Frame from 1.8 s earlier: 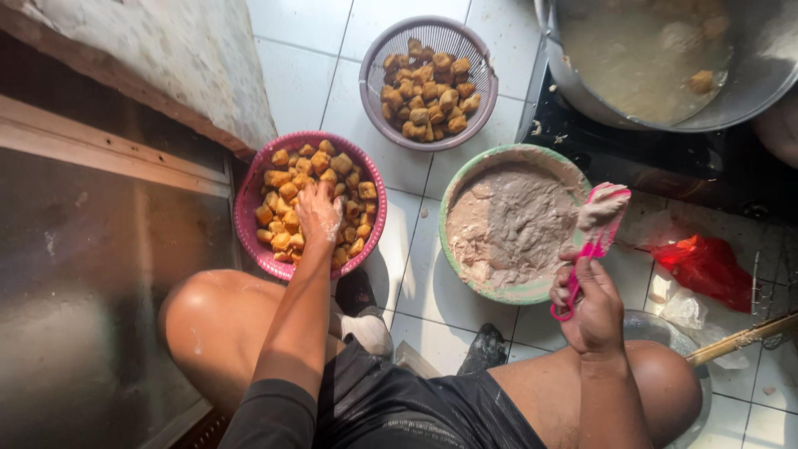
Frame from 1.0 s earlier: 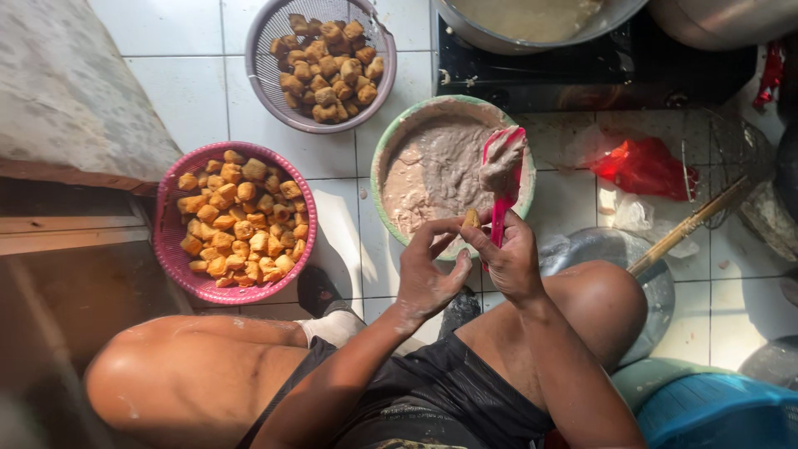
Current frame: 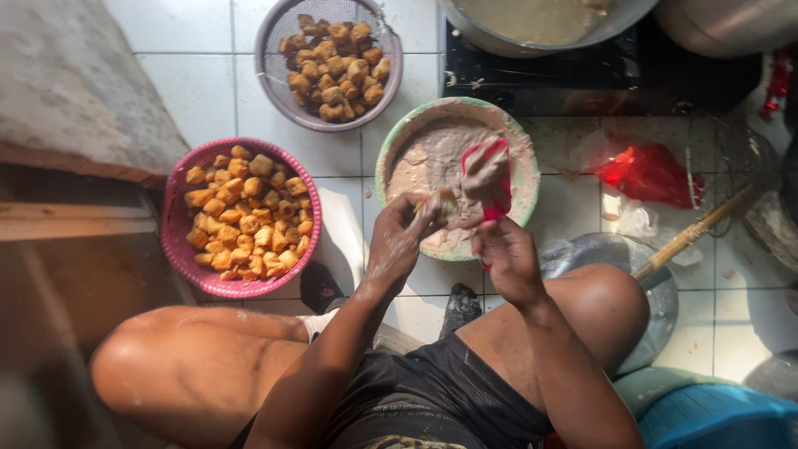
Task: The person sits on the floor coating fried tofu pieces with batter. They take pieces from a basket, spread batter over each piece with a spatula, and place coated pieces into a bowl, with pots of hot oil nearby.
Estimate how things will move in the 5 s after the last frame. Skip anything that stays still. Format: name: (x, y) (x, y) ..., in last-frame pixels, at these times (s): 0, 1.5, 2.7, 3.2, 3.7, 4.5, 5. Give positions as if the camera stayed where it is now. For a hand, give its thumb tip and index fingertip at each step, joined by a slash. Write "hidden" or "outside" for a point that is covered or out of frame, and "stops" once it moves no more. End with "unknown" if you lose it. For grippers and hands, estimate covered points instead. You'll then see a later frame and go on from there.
pink spatula: (491, 206) (583, 176) (470, 233) (492, 213) (502, 205) (506, 205) (516, 205)
fried tofu piece: (445, 202) (457, 174) (539, 30) stops
fried tofu piece: hidden hidden hidden (303, 192) (452, 232) (444, 200) (411, 180)
left hand: (433, 204)/(436, 201) (480, 178)/(478, 177) (307, 208)/(288, 183) (315, 195)/(314, 188) (454, 232)/(453, 208) (452, 217)/(440, 160) (434, 197)/(423, 162)
right hand: (482, 226)/(466, 228) (567, 196)/(555, 185) (479, 240)/(479, 244) (479, 229)/(487, 235) (480, 227)/(481, 226) (509, 214)/(506, 192) (516, 213)/(518, 196)

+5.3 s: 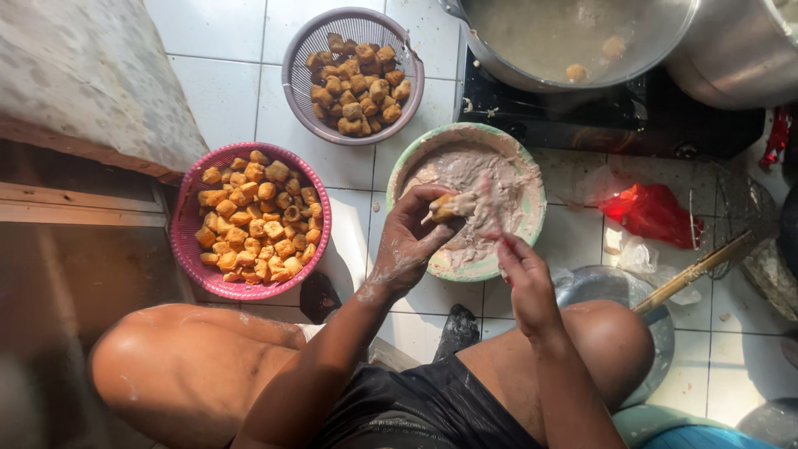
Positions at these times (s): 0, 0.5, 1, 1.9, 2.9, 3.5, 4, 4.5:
pink spatula: (497, 229) (571, 217) (541, 225) (440, 253) (494, 226) (513, 226) (503, 237) (517, 235)
fried tofu piece: (444, 208) (551, 73) stops
fried tofu piece: hidden hidden hidden (328, 228) (469, 243) (476, 250) (449, 214) (467, 220)
left hand: (455, 227)/(449, 200) (566, 114)/(531, 85) (283, 208)/(273, 194) (324, 225)/(326, 222) (472, 246)/(470, 236) (461, 243)/(469, 247) (452, 209)/(452, 205) (464, 236)/(460, 198)
right hand: (501, 245)/(486, 236) (567, 229)/(548, 218) (551, 229)/(521, 230) (451, 268)/(447, 264) (476, 248)/(478, 245) (496, 244)/(496, 250) (517, 246)/(492, 257) (517, 243)/(520, 230)

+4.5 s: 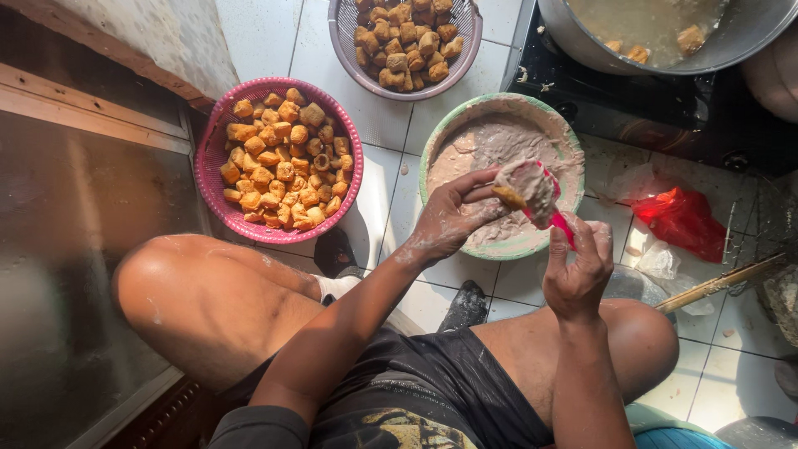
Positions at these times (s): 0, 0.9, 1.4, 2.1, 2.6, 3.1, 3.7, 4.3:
pink spatula: (557, 220) (513, 248) (596, 209) (575, 205) (573, 208) (551, 213) (533, 227) (542, 223)
fried tofu piece: (509, 196) (519, 186) (585, 115) outside stops
fried tofu piece: hidden hidden hidden hidden (321, 147) (507, 241) (487, 199) (502, 203)
left hand: (503, 212)/(503, 173) (509, 206)/(513, 180) (573, 130)/(570, 113) (310, 189)/(290, 159) (324, 156)/(321, 148) (492, 257)/(495, 246) (481, 194)/(478, 196) (493, 220)/(497, 169)
right hand: (556, 228)/(561, 214) (522, 248)/(500, 250) (598, 225)/(573, 217) (582, 219)/(555, 212) (564, 221)/(551, 224) (520, 239)/(524, 234) (542, 234)/(506, 244) (538, 230)/(544, 210)

